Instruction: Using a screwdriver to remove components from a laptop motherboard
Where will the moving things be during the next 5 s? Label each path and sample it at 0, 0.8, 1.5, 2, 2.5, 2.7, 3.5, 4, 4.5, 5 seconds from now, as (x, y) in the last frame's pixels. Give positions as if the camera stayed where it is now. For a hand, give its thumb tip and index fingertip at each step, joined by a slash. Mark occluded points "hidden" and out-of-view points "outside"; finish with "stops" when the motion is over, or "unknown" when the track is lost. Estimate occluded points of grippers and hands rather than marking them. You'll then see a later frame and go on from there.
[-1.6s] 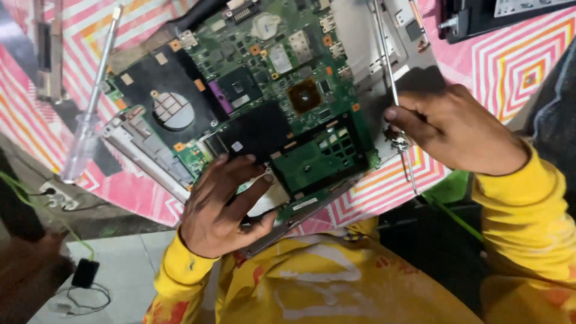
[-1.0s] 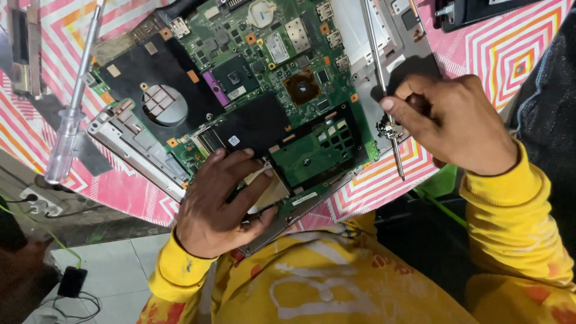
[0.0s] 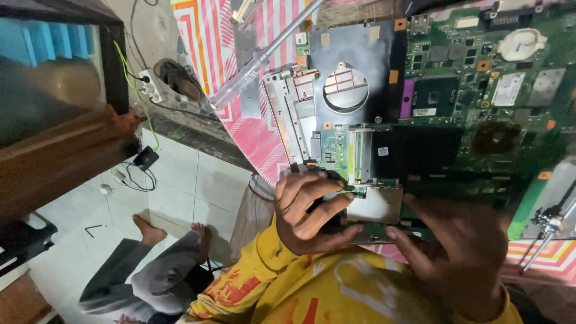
small square metal card-slot cover: (374, 205) (374, 209) (377, 208) (376, 207) (376, 205) (379, 205) (388, 201) (391, 200) (390, 204) (380, 206)
left hand: (361, 223)/(351, 197) (364, 223)/(353, 196) (367, 225)/(359, 196) (369, 226)/(359, 198) (372, 226)/(365, 196) (378, 227)/(369, 199) (393, 218)/(389, 192) (392, 216)/(394, 192) (390, 220)/(391, 201) (386, 237)/(370, 209)
right hand: (395, 231)/(411, 201) (397, 233)/(407, 202) (397, 226)/(417, 195) (397, 225)/(414, 201) (395, 218)/(407, 197) (399, 218)/(408, 197) (401, 215)/(412, 198) (406, 209)/(415, 200) (409, 214)/(422, 212) (415, 221)/(420, 210)

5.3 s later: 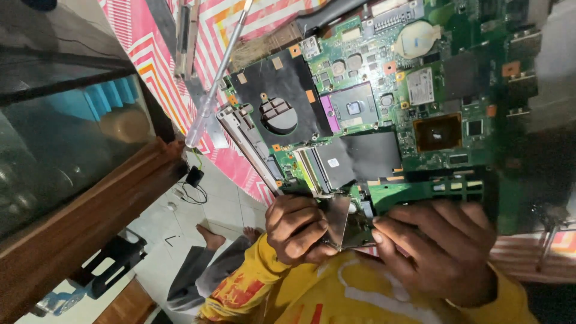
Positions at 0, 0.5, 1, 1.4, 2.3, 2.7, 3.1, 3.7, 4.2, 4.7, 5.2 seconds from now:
small square metal card-slot cover: (337, 221) (343, 232) (348, 232) (346, 233) (347, 245) (348, 242) (346, 243) (346, 256) (351, 259) (352, 272) (340, 284)
left hand: (338, 246)/(324, 224) (347, 255)/(331, 241) (349, 252)/(334, 245) (346, 254)/(337, 235) (349, 257)/(349, 232) (353, 253)/(350, 234) (352, 255)/(347, 239) (341, 261)/(352, 247) (347, 269)/(362, 245) (353, 285)/(371, 267) (340, 295)/(370, 278)
right hand: (382, 228)/(381, 219) (377, 227)/(378, 228) (383, 231)/(377, 228) (383, 228)/(378, 224) (384, 234)/(378, 231) (381, 238)/(372, 233) (381, 243)/(370, 239) (380, 246)/(375, 247) (386, 258)/(381, 256) (392, 256)/(387, 253) (407, 267)/(399, 263)

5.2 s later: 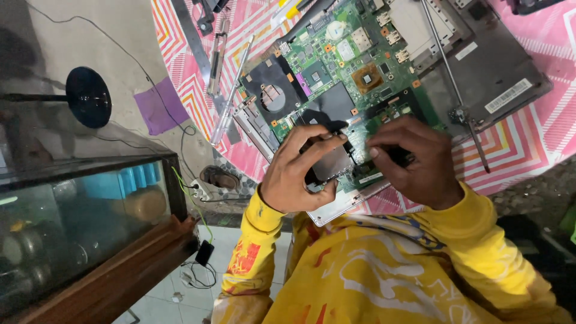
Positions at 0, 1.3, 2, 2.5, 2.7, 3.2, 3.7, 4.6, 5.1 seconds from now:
small square metal card-slot cover: (331, 163) (340, 145) (342, 146) (280, 134) (232, 129) (205, 162) (232, 179) (260, 150) (271, 154)
clear-handled screwdriver: (232, 93) (232, 93) (222, 116) (438, 104) (349, 180) (400, 264) (392, 238) (389, 242) (387, 256)
left hand: (335, 182)/(346, 140) (338, 166)/(332, 148) (332, 160)/(339, 150) (288, 156)/(293, 135) (247, 149)/(236, 111) (225, 181)/(215, 130) (200, 178)/(234, 151) (257, 164)/(239, 93) (258, 149)/(247, 90)
right hand: (373, 146)/(367, 144) (390, 127)/(385, 109) (242, 102)/(238, 94) (471, 94)/(476, 92) (356, 188)/(353, 167) (369, 258)/(370, 220) (329, 212)/(325, 183) (317, 198)/(325, 183) (313, 211)/(318, 199)

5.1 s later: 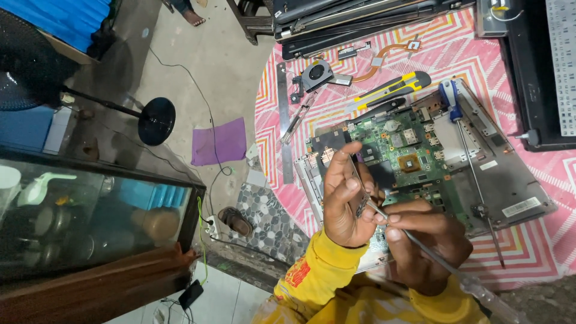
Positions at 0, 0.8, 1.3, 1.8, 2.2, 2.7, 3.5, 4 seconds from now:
clear-handled screwdriver: (450, 268) (450, 268) (452, 266) (452, 261) (459, 258) (464, 261) (473, 264) (487, 253)
left hand: (355, 179)/(356, 142) (358, 183)/(355, 145) (359, 181)/(354, 147) (360, 178)/(348, 149) (364, 179)/(352, 152) (368, 183)/(354, 160) (372, 188)/(364, 164) (369, 183)/(361, 156)
right hand: (391, 230)/(398, 221) (389, 225)/(396, 219) (394, 223)/(399, 216) (393, 223)/(400, 217) (402, 224)/(407, 217) (407, 226)/(411, 219) (399, 234)/(399, 231) (419, 216)/(413, 207)

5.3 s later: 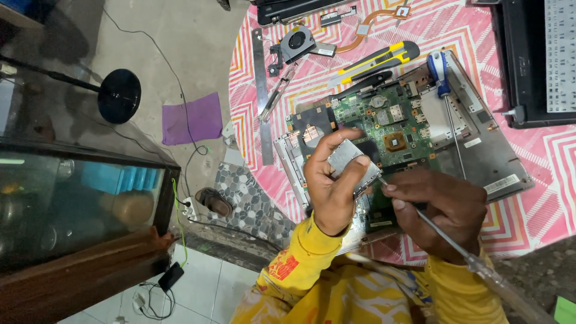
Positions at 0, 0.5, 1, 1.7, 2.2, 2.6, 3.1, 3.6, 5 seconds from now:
small square metal card-slot cover: (353, 166) (354, 165) (352, 164) (354, 166) (355, 164) (355, 160) (360, 174) (371, 175) (369, 197)
clear-handled screwdriver: (466, 255) (468, 257) (457, 270) (454, 263) (458, 257) (443, 263) (467, 238) (464, 229) (457, 234)
left hand: (363, 164)/(358, 135) (364, 163)/(360, 135) (355, 161)/(354, 130) (361, 163)/(356, 134) (362, 164)/(357, 135) (366, 160)/(359, 135) (359, 161)/(339, 153) (363, 174)/(352, 163) (390, 213)/(385, 169)
right hand: (397, 204)/(391, 192) (395, 204)/(390, 194) (392, 211)/(387, 201) (384, 211)/(382, 204) (388, 207)/(384, 200) (386, 205)/(381, 195) (403, 191)/(404, 183) (411, 172)/(398, 167) (387, 204)/(389, 195)

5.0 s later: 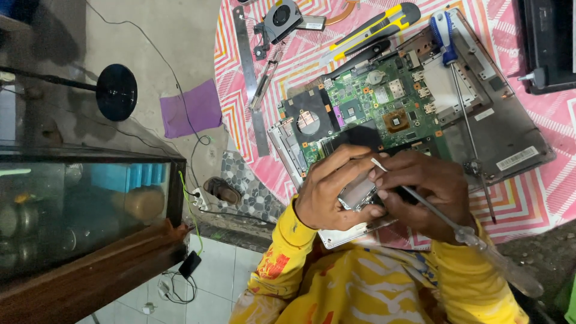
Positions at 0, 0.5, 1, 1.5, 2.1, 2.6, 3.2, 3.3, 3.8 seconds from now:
small square metal card-slot cover: (360, 192) (366, 184) (361, 173) (361, 172) (361, 173) (359, 175) stops
clear-handled screwdriver: (457, 228) (440, 238) (463, 264) (459, 262) (454, 253) (452, 252) (453, 251) (450, 250) (447, 257)
left hand: (383, 208)/(376, 161) (378, 188)/(388, 149) (365, 182)/(391, 159) (366, 179)/(391, 160) (362, 189)/(386, 156) (360, 187)/(388, 158) (361, 188)/(392, 155) (364, 187)/(392, 155) (373, 186)/(392, 163)
right hand: (380, 198)/(382, 188) (389, 182)/(384, 166) (387, 215)/(390, 210) (382, 221)/(377, 208) (380, 208)/(380, 198) stops

